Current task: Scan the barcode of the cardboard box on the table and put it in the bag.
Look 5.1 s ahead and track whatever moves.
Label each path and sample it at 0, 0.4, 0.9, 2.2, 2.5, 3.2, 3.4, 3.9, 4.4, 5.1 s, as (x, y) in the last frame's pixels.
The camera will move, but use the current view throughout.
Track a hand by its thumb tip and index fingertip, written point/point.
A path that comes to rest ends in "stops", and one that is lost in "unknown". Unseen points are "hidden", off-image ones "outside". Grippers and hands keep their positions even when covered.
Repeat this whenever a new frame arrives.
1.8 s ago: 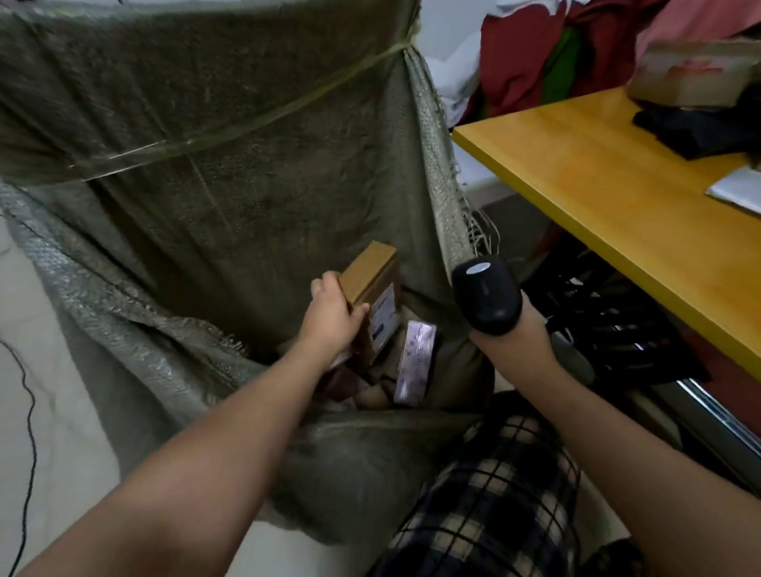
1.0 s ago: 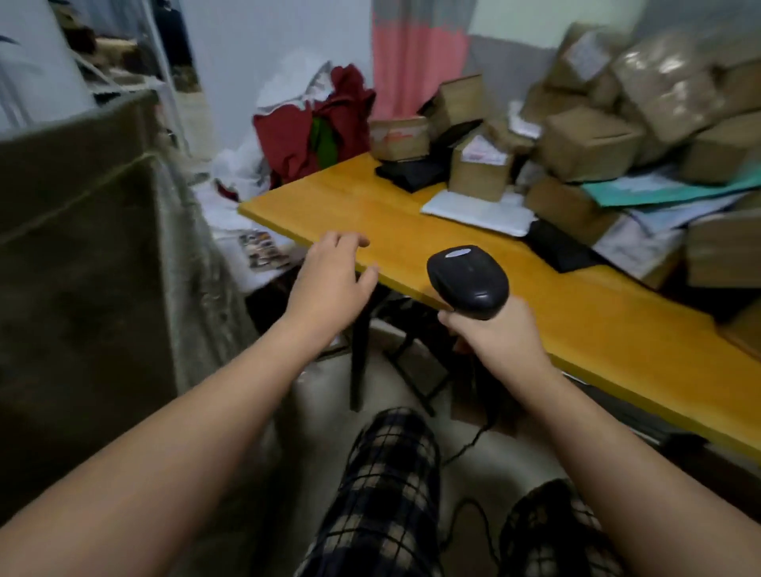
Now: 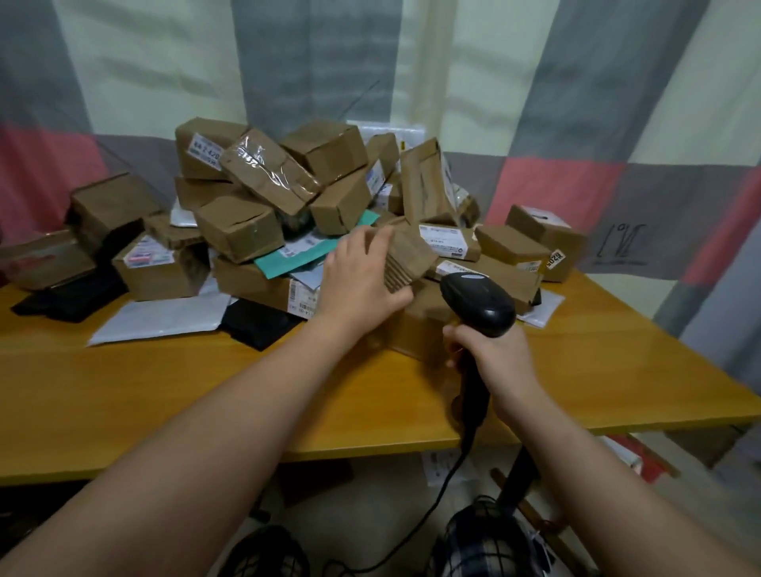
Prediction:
black barcode scanner: (478, 305) (394, 328) (339, 344) (286, 372) (287, 374) (227, 404) (56, 489) outside outside outside
cardboard box with blue-marked label: (400, 255) (285, 305) (262, 353) (215, 340) (211, 340) (160, 363) outside hidden outside outside
left hand: (412, 282)/(390, 218) (265, 360)/(245, 266) (217, 333)/(175, 312) (210, 369)/(139, 296) (205, 368)/(135, 294) (162, 400)/(70, 333) outside unknown
right hand: (442, 332)/(447, 326) (361, 363)/(365, 358) (302, 373)/(320, 342) (260, 411)/(271, 414) (258, 415)/(264, 407) (194, 459)/(213, 453) (40, 561)/(68, 556) outside outside outside

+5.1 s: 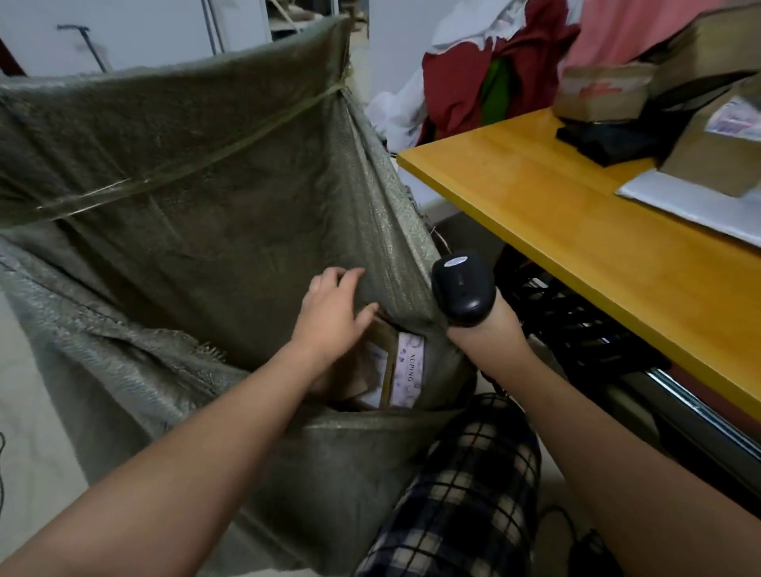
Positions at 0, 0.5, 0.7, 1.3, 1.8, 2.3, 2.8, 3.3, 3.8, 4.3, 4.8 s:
black barcode scanner: (464, 288) outside outside outside outside outside outside outside outside outside outside
left hand: (376, 301)/(358, 263) (665, 279)/(676, 228) outside outside outside outside (681, 237)/(715, 230) (726, 229)/(738, 230) (741, 227)/outside (715, 222)/(727, 214) (684, 223)/(685, 219)
right hand: (446, 323)/(463, 277) outside outside outside outside outside outside outside outside outside outside

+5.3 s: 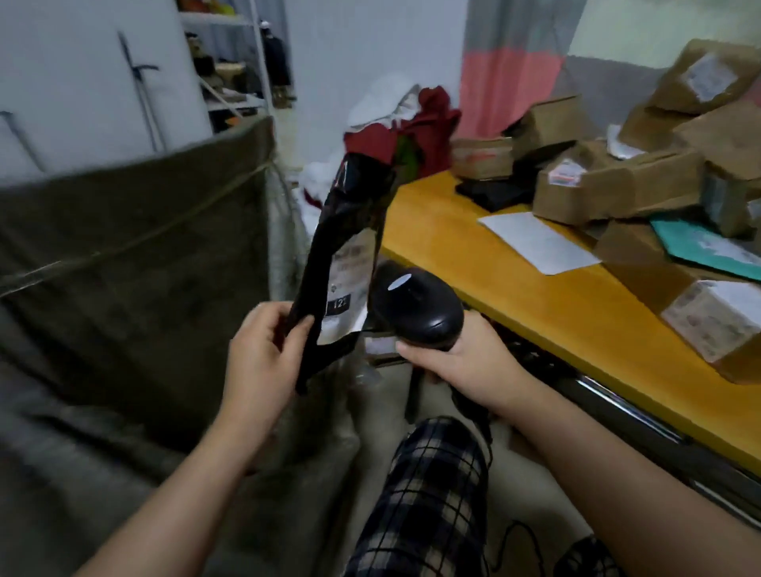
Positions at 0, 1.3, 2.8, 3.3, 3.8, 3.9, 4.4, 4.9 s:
black barcode scanner: (419, 308) (453, 302) outside outside (683, 373) (681, 363) (677, 311) (668, 306)
long cardboard box with red-marked label: (680, 292) (680, 292) outside outside (722, 257) (709, 256) (672, 228) (672, 231)
left hand: (307, 318)/(310, 314) (373, 315)/(372, 291) (733, 323)/(660, 294) (619, 314)/(578, 230) (566, 275)/(563, 247) (541, 265)/(554, 239) (520, 229)/(504, 213) (524, 230)/(508, 212)
right hand: (394, 347)/(407, 337) (424, 323)/(439, 316) outside (718, 336)/(706, 333) (639, 394)/(647, 383) (638, 383)/(642, 382) (630, 333)/(628, 348) (624, 328)/(627, 340)

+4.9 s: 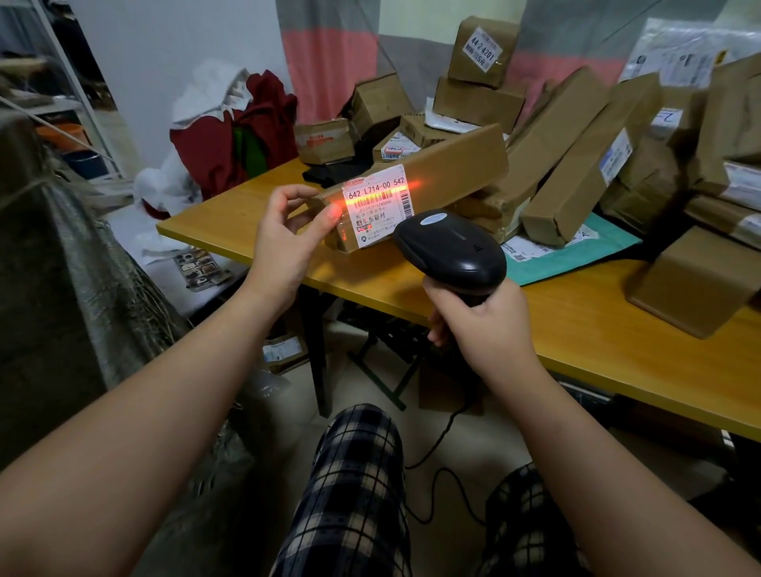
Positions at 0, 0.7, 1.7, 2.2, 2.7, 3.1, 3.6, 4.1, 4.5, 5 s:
black barcode scanner: (451, 253) (474, 283) (503, 276) (340, 277) (77, 403) (76, 458) (102, 462) (282, 296) (468, 225) (461, 235)
long cardboard box with red-marked label: (410, 188) (406, 189) (407, 202) (267, 228) outside hidden hidden hidden hidden hidden
left hand: (334, 208)/(317, 193) (349, 217)/(329, 195) (354, 247)/(338, 217) (221, 309)/(196, 289) outside outside outside (217, 337)/(211, 314) (379, 243)/(361, 210) (407, 196)/(376, 175)
right hand: (423, 281)/(430, 291) (445, 312)/(454, 327) (473, 306)/(484, 333) (322, 315)/(338, 323) (73, 442)/(87, 420) (79, 487)/(101, 461) (99, 491)/(116, 466) (259, 323)/(278, 320) (444, 231)/(443, 255) (444, 239)/(437, 265)

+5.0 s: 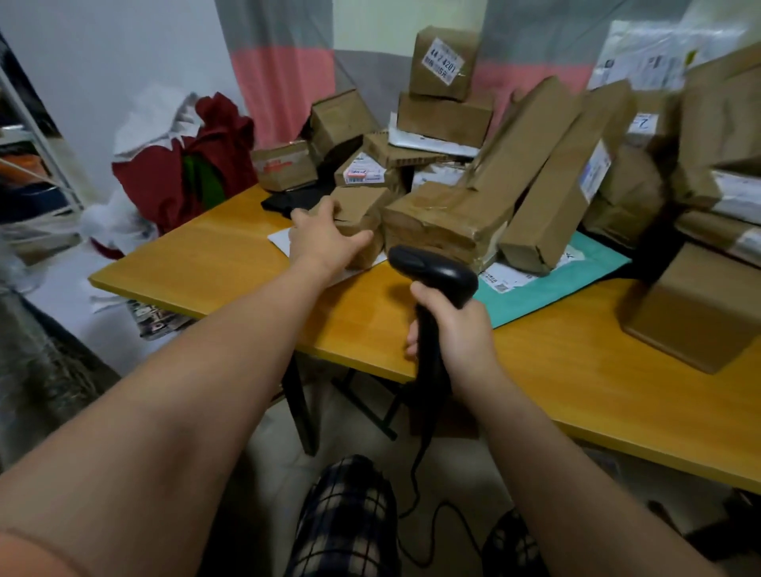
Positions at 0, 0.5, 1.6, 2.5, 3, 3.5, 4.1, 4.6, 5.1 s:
black barcode scanner: (433, 276) (436, 280) (426, 287) (411, 308) (358, 338) (117, 445) (133, 414) (165, 387) (333, 330)
small crumpled cardboard box: (357, 220) (340, 274) (318, 277) (315, 266) (272, 285) outside (22, 489) (87, 520) hidden
left hand: (371, 228)/(336, 206) (290, 243)/(300, 265) (331, 241)/(293, 205) (316, 291)/(271, 225) (280, 321)/(212, 249) outside (26, 508)/outside (84, 462)/(51, 419) (254, 367)/(240, 315)
right hand: (413, 282)/(409, 311) (414, 289)/(410, 319) (402, 303)/(401, 315) (387, 333)/(400, 332) (335, 373)/(347, 367) (114, 492)/(116, 452) (115, 466)/(133, 417) (169, 428)/(170, 382) (295, 365)/(309, 364)

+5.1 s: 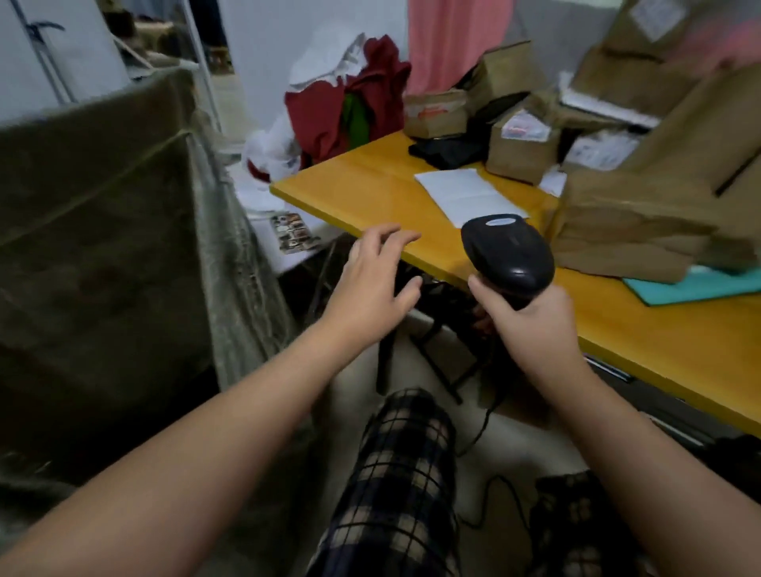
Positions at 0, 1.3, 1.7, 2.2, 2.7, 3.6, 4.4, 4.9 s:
black barcode scanner: (508, 257) outside outside outside outside (672, 279) (688, 283) (760, 323)
tape-covered cardboard box labeled 102: (630, 226) (573, 247) (565, 244) (553, 238) (556, 238) (517, 214) (517, 211) (514, 201)
left hand: (419, 277)/(415, 231) (579, 160)/(573, 175) (561, 218)/(558, 166) (560, 225)/(514, 181) (606, 254)/(559, 199) (546, 251)/(512, 165) (539, 246)/(508, 163) (546, 246)/(509, 155)
right hand: (466, 280)/(474, 284) (754, 246)/outside (757, 257)/(735, 249) (682, 280)/(715, 257) (715, 239)/(741, 209) (628, 297)/(629, 286) (636, 302)/(642, 308) (695, 343)/(697, 355)

